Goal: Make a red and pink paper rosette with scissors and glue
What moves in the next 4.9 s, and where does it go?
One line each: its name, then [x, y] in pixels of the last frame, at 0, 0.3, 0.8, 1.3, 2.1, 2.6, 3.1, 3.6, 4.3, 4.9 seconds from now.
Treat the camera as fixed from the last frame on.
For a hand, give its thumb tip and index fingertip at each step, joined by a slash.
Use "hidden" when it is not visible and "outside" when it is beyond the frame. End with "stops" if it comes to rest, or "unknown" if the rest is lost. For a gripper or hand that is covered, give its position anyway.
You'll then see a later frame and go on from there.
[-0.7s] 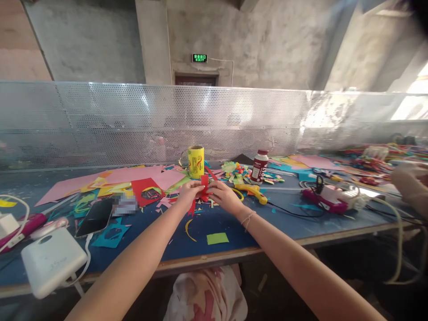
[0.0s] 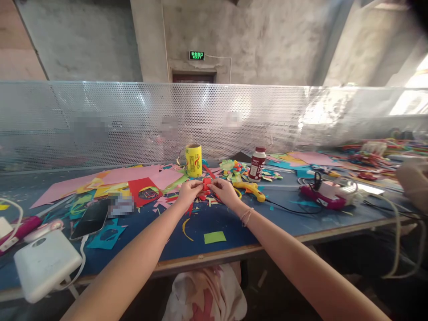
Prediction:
small red paper strip: [207, 184] [208, 184] [208, 184] [208, 184] [208, 184] [208, 184] [210, 187] [210, 187] [209, 185] [197, 181]
left hand: [206, 184]/[207, 184] [207, 185]/[208, 184] [208, 186]/[210, 185] [208, 187]/[210, 186] [208, 187]/[210, 185] [208, 187]/[209, 185] [209, 189]/[212, 187] [211, 188]/[212, 187] [207, 187]/[210, 184] [197, 182]/[196, 180]
right hand: [208, 184]/[211, 189] [207, 185]/[212, 190] [207, 185]/[212, 190] [206, 186]/[212, 191] [207, 186]/[213, 190] [207, 186]/[213, 187] [210, 185]/[214, 184] [211, 184]/[214, 184] [211, 183]/[213, 183] [242, 190]/[250, 187]

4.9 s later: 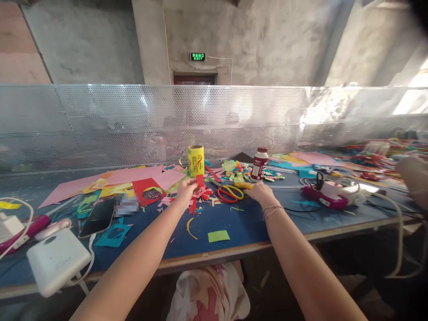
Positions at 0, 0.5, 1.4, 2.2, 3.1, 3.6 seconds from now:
yellow hot glue gun: [247, 186] [249, 177] [227, 172] [227, 173] [229, 171] hidden
small red paper strip: [200, 181] [203, 184] [207, 186] [207, 185] [204, 182] [195, 177]
left hand: [201, 183]/[199, 181] [202, 185]/[202, 184] [206, 188]/[206, 187] [206, 187]/[205, 186] [203, 184]/[202, 184] [195, 179]/[194, 178]
right hand: [244, 191]/[252, 187] [246, 184]/[248, 180] [228, 181]/[233, 179] [228, 181]/[233, 179] [233, 180]/[237, 177] unknown

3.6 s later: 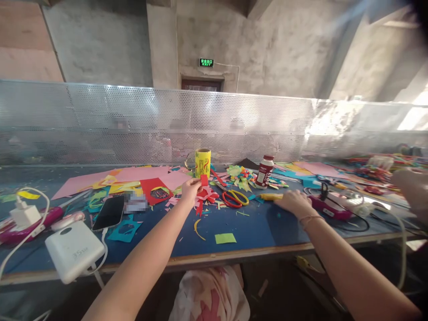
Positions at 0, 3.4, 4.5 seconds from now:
small red paper strip: [204, 180] [225, 172] [234, 167]
red and pink paper rosette: [204, 195] [207, 182] [201, 174]
left hand: [204, 182]/[202, 181] [203, 188]/[195, 171] [193, 173]/[186, 162]

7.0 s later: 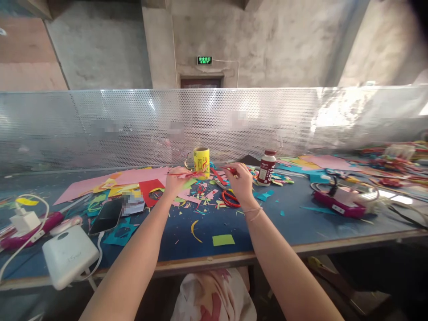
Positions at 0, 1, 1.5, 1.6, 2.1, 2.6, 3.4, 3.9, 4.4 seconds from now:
small red paper strip: [232, 170] [212, 177] [218, 176] [216, 175] hidden hidden hidden hidden [220, 177]
red and pink paper rosette: [187, 175] [198, 175] [202, 184] [201, 185] [200, 188] [200, 190] [200, 191] [202, 191] [206, 184]
left hand: [192, 174]/[189, 175] [194, 178]/[197, 178] [202, 181]/[195, 181] [203, 183]/[194, 182] [200, 185]/[186, 183] [200, 186]/[185, 184] [201, 186]/[186, 185] [205, 185]/[193, 186] [199, 178]/[196, 177]
right hand: [225, 169]/[224, 168] [214, 181]/[206, 176] [215, 181]/[210, 172] [215, 179]/[211, 172] [214, 177]/[214, 176] [212, 179]/[212, 180] [210, 180]/[210, 181] [209, 186]/[211, 182] [212, 180]/[214, 179]

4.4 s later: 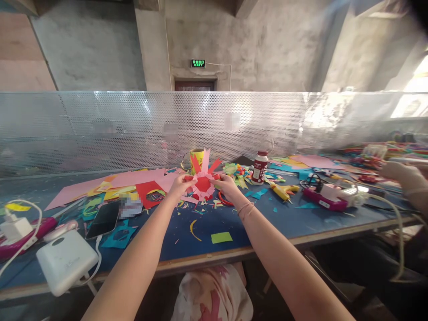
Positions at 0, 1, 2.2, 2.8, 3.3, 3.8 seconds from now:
red and pink paper rosette: [203, 185] [203, 185] [203, 185] [202, 181] [201, 175] [207, 181]

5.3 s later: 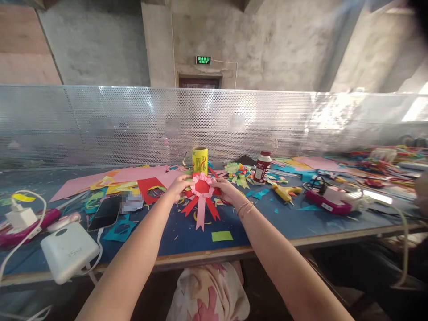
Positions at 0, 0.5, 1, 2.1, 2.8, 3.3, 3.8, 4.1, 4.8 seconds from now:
red and pink paper rosette: [202, 187] [197, 191] [199, 190] [207, 183] [210, 180] [210, 181] [207, 178] stops
left hand: [196, 183]/[195, 177] [191, 189]/[184, 184] [185, 183]/[184, 184] [190, 182]/[189, 175] [198, 178]/[196, 170] [200, 179]/[197, 172] [201, 182]/[197, 175] [200, 184]/[196, 175] [197, 183]/[193, 175]
right hand: [208, 184]/[212, 182] [208, 191]/[211, 183] [213, 192]/[214, 179] [218, 183]/[221, 176] [214, 182]/[212, 181] unknown

